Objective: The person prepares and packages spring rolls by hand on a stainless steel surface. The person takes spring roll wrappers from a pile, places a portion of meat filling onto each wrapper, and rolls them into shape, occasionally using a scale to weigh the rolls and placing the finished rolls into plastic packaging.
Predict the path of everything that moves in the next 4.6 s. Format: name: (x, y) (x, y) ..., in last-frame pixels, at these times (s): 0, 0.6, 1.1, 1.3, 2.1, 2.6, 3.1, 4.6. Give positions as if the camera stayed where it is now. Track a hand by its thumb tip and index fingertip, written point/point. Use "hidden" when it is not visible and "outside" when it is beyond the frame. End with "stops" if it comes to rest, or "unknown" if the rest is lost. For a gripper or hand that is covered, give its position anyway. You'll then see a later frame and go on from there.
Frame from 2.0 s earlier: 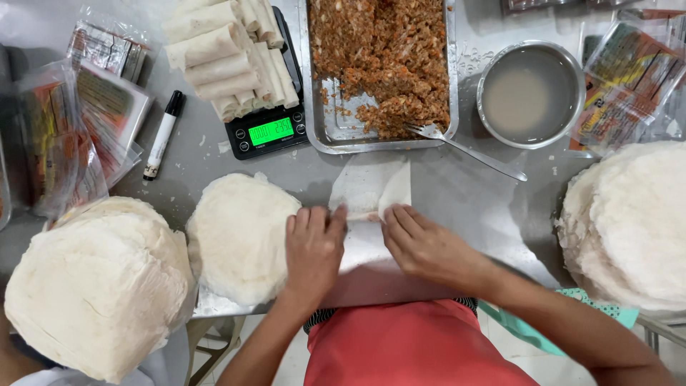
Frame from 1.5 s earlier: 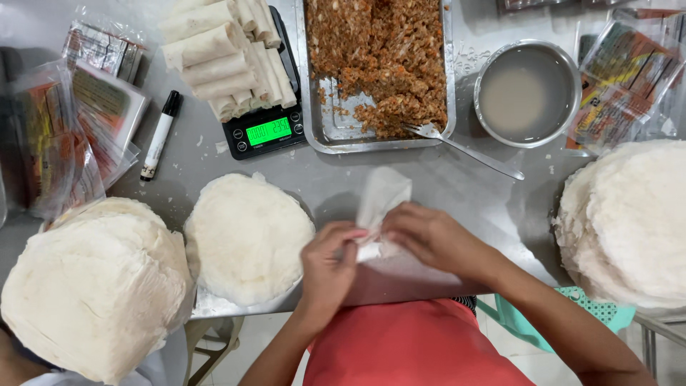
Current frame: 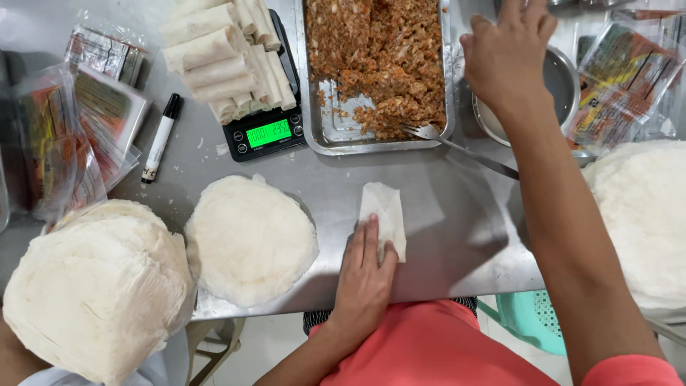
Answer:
left hand: (380, 257)/(387, 246) (382, 262)/(385, 250) (385, 258)/(386, 245) (382, 259)/(385, 251) (383, 265)/(387, 244) (375, 266)/(387, 241) (368, 255)/(382, 240) (364, 229)/(371, 209)
right hand: (463, 36)/(476, 20) (396, 196)/(387, 161) (371, 230)/(359, 189) (385, 172)/(381, 137) (395, 229)/(384, 191) (377, 211)/(375, 174) (405, 259)/(393, 247) (396, 221)/(387, 207)

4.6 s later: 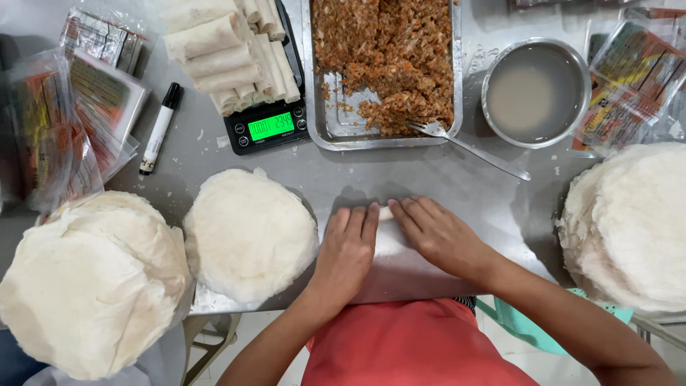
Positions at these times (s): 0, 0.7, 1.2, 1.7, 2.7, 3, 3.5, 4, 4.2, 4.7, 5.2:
spring roll in thin white wrapper: (385, 213) (330, 154) (215, 9) (200, 15) (200, 15) (200, 15) (200, 15) (200, 15) (200, 15) (200, 15) hidden
printed clear plastic bag: (628, 83) (628, 83) (628, 83) (628, 83) (630, 85) (630, 72) (421, 256) (303, 211) (301, 247) (309, 235) (280, 224)
bunch of white spring rolls: (214, 55) (214, 55) (214, 55) (214, 55) (214, 55) (214, 55) (214, 55) (214, 55) (214, 55) (214, 55) (206, 41)
left hand: (369, 228)/(376, 207) (321, 166)/(323, 153) (175, 10)/(202, 16) (272, 217)/(268, 206) (307, 241)/(295, 224) (304, 241)/(301, 225) (423, 260)/(441, 248) (285, 239)/(281, 226) (304, 257)/(305, 238) (263, 223)/(255, 254) outside/(175, 5)
right hand: (401, 221)/(392, 206) (411, 200)/(402, 185) (424, 202)/(414, 192) (422, 201)/(411, 192) (607, 86)/(611, 74) (648, 61)/(646, 61) (462, 303)/(443, 230) (375, 233)/(380, 155) (340, 251)/(332, 163) (340, 229)/(384, 240) (234, 92)/(233, 34)

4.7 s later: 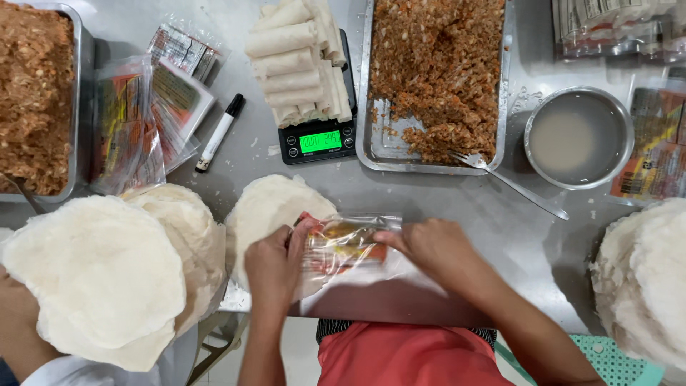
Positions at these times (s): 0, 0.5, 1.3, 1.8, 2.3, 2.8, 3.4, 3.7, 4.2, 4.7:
printed clear plastic bag: (345, 244) (319, 231) stops
bunch of white spring rolls: (287, 73) (284, 60) (273, 54) (405, 206) (437, 223) (443, 230) (455, 253) (458, 250) (462, 256) (477, 249)
left hand: (308, 227)/(296, 255) outside/(273, 28) outside (375, 168)/(376, 148) (474, 251)/(458, 216) (455, 251)/(449, 213) (459, 268)/(450, 235) (465, 269)/(455, 236) (475, 276)/(464, 242) (490, 274)/(483, 238)
right hand: (378, 241)/(419, 258) (304, 105)/(311, 56) (291, 92)/(294, 12) (422, 231)/(418, 175) (492, 226)/(494, 199) (460, 244)/(474, 207) (493, 274)/(500, 264) (481, 270)/(487, 223) (477, 272)/(488, 225) (483, 262)/(501, 223)

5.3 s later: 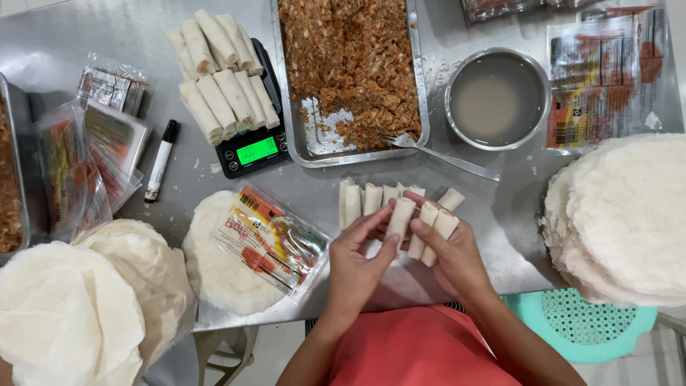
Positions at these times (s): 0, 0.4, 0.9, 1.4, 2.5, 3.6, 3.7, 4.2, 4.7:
printed clear plastic bag: (272, 240) (272, 240) (272, 240) (272, 240) (272, 240) (272, 240) (272, 240) (272, 240) (287, 259)
bunch of white spring rolls: (422, 229) (426, 234) (415, 230) (408, 228) (414, 227) (386, 243) (378, 250) (380, 264) (374, 290)
left hand: (401, 239)/(391, 204) (398, 242)/(388, 210) (353, 212)/(338, 188) (385, 240)/(373, 208) (388, 236)/(381, 208) (339, 237)/(349, 216) (350, 248)/(344, 213) (341, 302)/(304, 271) (296, 334)/(307, 323)
right hand: (410, 220)/(409, 193) (410, 231)/(411, 196) (375, 228)/(379, 215) (383, 220)/(392, 226) (398, 233)/(408, 197) (353, 263)/(372, 201) (336, 262)/(354, 197) (396, 277)/(392, 235) (388, 302)/(376, 255)

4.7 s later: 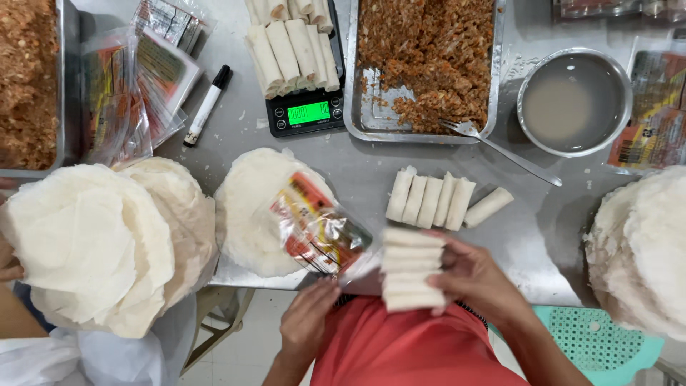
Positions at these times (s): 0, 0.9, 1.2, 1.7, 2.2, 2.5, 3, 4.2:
printed clear plastic bag: (319, 226) (301, 209) (309, 204) (311, 227) (312, 233) (313, 231) (310, 226) (325, 185)
bunch of white spring rolls: (413, 270) (374, 246) (380, 245) (382, 242) (355, 237) (348, 231) (340, 226) (344, 194)
left hand: (324, 299)/(338, 291) (351, 269)/(337, 248) (344, 261)/(329, 244) (386, 284)/(360, 243) (349, 256)/(298, 211) (351, 260)/(293, 216) (341, 250)/(292, 203) (347, 245)/(346, 250)
right hand: (428, 283)/(418, 236) (387, 258)/(391, 218) (393, 263)/(402, 220) (390, 264)/(398, 214) (367, 255)/(370, 210) (360, 249)/(362, 203) (355, 242)/(357, 196) (371, 227)/(371, 186)

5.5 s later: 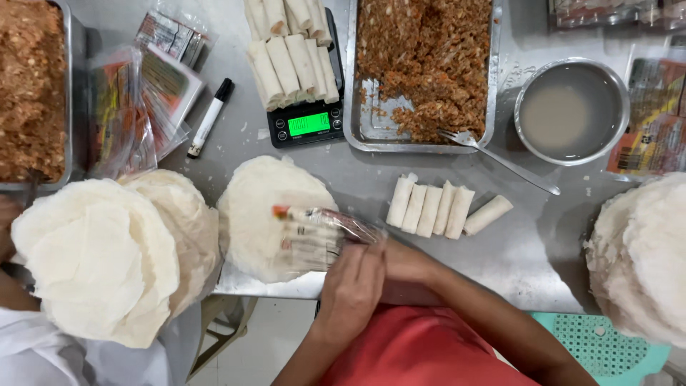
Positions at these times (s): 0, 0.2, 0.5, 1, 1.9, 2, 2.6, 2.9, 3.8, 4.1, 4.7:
printed clear plastic bag: (327, 238) (345, 216) (346, 249) (320, 225) (335, 221) stops
bunch of white spring rolls: (311, 238) (324, 207) (319, 238) (307, 208) (314, 210) stops
bunch of white spring rolls: (433, 209) (433, 209) (433, 209) (433, 209) (461, 220) (461, 221) (507, 231) (480, 230) (491, 231) (510, 230) (518, 236)
left hand: (383, 251)/(383, 236) (393, 270)/(393, 259) (308, 214)/(293, 193) (342, 206)/(343, 175) (454, 238)/(444, 205) (456, 239)/(435, 197) (437, 220)/(435, 189) (429, 228)/(426, 195) (454, 233)/(459, 202) (457, 213)/(450, 182) (473, 227)/(485, 210)
right hand: (346, 239)/(336, 223) (345, 222)/(339, 180) (346, 256)/(336, 213) (351, 278)/(342, 247) (466, 242)/(477, 210) (469, 244)/(476, 209) (493, 216)/(485, 195) (466, 221)/(458, 196) (472, 218)/(475, 196) (483, 221)/(487, 196) (487, 234)/(496, 206)

